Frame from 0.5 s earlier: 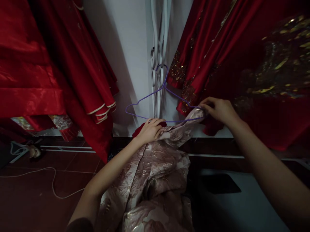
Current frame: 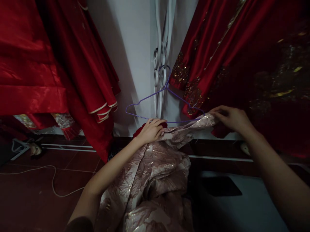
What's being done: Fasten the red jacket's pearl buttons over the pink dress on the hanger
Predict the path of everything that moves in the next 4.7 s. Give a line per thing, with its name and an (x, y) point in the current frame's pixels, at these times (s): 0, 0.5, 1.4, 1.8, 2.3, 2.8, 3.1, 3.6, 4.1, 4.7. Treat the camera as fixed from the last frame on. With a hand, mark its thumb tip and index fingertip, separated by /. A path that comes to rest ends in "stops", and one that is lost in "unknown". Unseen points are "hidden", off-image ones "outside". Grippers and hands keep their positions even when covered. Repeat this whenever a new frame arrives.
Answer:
pink brocade dress: (151, 177) (154, 178) (152, 173) (152, 174) (152, 172) (155, 171) (154, 171) (155, 171) (152, 172) (152, 172)
red jacket with pearl buttons: (139, 131) (139, 131) (139, 131) (139, 131) (139, 131) (137, 135) (130, 130) (152, 113) (149, 112) (153, 116)
purple wire hanger: (165, 105) (169, 105) (169, 103) (170, 103) (169, 103) (169, 103) (169, 103) (173, 103) (168, 103) (166, 104)
left hand: (164, 131)/(164, 132) (167, 130)/(167, 132) (126, 114)/(128, 116) (126, 113)/(128, 114) (138, 105)/(141, 106) (136, 137)/(135, 134) (128, 120)/(128, 120) (156, 94)/(155, 91) (149, 101)/(147, 99) (147, 102)/(146, 100)
right hand: (211, 113)/(210, 112) (191, 102)/(190, 101) (193, 100)/(192, 101) (193, 100)/(192, 101) (190, 102)/(191, 102) (190, 101)/(191, 102) (189, 102)/(189, 103) (192, 103)/(192, 106) (165, 118)/(164, 119) (168, 117)/(168, 119)

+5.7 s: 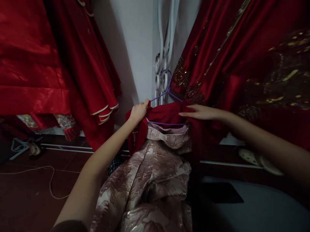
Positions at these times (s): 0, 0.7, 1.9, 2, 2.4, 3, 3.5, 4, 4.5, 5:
red jacket with pearl buttons: (161, 116) (161, 112) (163, 124) (164, 125) (163, 124) (163, 125) (162, 124) (163, 122) (163, 124) (163, 125)
purple wire hanger: (167, 107) (166, 93) stops
left hand: (145, 107)/(148, 103) (147, 116)/(143, 110) (159, 127)/(160, 125) (160, 127)/(161, 125) (163, 128)/(163, 125) (162, 127)/(164, 126) (159, 129)/(164, 125) (162, 131)/(162, 126) (158, 137)/(159, 132) (153, 140)/(154, 137)
right hand: (180, 116)/(181, 116) (177, 120)/(177, 114) (165, 126)/(164, 122) (165, 126)/(164, 122) (167, 126)/(163, 120) (164, 127)/(163, 121) (165, 136)/(168, 125) (190, 133)/(184, 131) (168, 142)/(164, 135) (157, 144)/(164, 137)

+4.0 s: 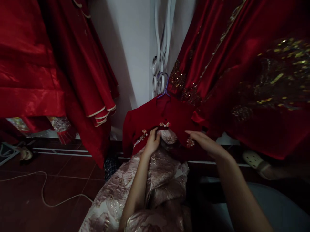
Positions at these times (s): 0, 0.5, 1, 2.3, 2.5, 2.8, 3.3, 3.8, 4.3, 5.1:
left hand: (160, 133)/(160, 128) (157, 139)/(157, 134) (152, 142)/(153, 139) (145, 135)/(143, 131) (145, 135)/(144, 130) (145, 133)/(144, 129) (144, 134)/(144, 131) (142, 144)/(144, 138) (145, 146)/(142, 136) (151, 153)/(152, 148)
right hand: (187, 134)/(182, 133) (166, 144)/(163, 137) (155, 146)/(162, 139) (148, 131)/(149, 129) (149, 131)/(149, 130) (147, 131)/(147, 129) (147, 130)/(147, 129) (160, 144)/(157, 143) (159, 148)/(158, 143) (161, 145)/(165, 144)

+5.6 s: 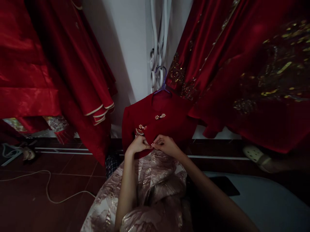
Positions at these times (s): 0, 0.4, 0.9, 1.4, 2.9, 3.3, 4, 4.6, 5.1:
left hand: (153, 148)/(150, 147) (153, 148)/(150, 148) (150, 147)/(149, 146) (153, 149)/(148, 144) (156, 148)/(150, 147) (156, 148)/(150, 147) (144, 130)/(145, 130) (145, 130)/(146, 129) (161, 123)/(160, 123)
right hand: (154, 146)/(155, 144) (154, 143)/(155, 142) (153, 144)/(154, 143) (161, 149)/(160, 144) (154, 146)/(155, 143) (155, 147)/(155, 144) (161, 150)/(160, 148) (160, 151)/(159, 149) (169, 152)/(166, 150)

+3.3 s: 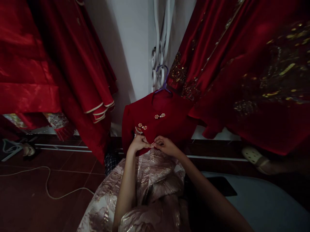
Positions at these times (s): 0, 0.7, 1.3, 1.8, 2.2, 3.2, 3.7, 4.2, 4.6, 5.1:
pink brocade dress: (145, 184) (145, 184) (145, 184) (145, 184) (145, 184) (145, 184) (145, 184) (148, 172) (147, 172) (145, 177)
red jacket with pearl buttons: (159, 121) (159, 121) (158, 122) (159, 120) (160, 120) (163, 109) (161, 112) (134, 133) stops
purple wire hanger: (163, 89) (163, 89) (163, 89) (163, 89) (163, 89) (163, 89) (163, 89) (164, 104) stops
left hand: (155, 147)/(149, 145) (143, 129)/(145, 129) (145, 129)/(146, 128) (161, 122)/(160, 122) (163, 118)/(161, 117) (141, 111)/(143, 100) (128, 114)/(128, 113) (134, 109)/(131, 101) (136, 103)/(136, 103) (141, 122)/(141, 123)
right hand: (154, 146)/(155, 143) (160, 149)/(159, 147) (159, 150)/(159, 148) (168, 151)/(165, 149) (174, 153)/(168, 152) (171, 105)/(181, 105) unknown

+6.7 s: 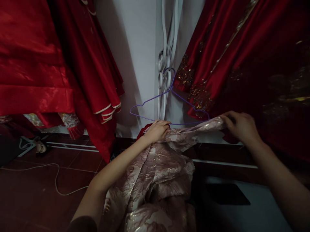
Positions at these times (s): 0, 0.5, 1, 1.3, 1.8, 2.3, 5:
red jacket with pearl buttons: (142, 132) (142, 132) (142, 132) (142, 132) (142, 132) (142, 132) (167, 116)
left hand: (170, 131)/(170, 132) (175, 131)/(175, 132) (131, 114)/(132, 115) (130, 115)/(131, 115) (132, 112)/(133, 112) (137, 118)/(136, 116) (151, 106)/(151, 102)
right hand: (222, 118)/(222, 118) (199, 104)/(197, 103) (200, 103)/(197, 103) (200, 102)/(198, 103) (199, 102)/(197, 104) (197, 102)/(197, 105) (193, 115)/(190, 113)

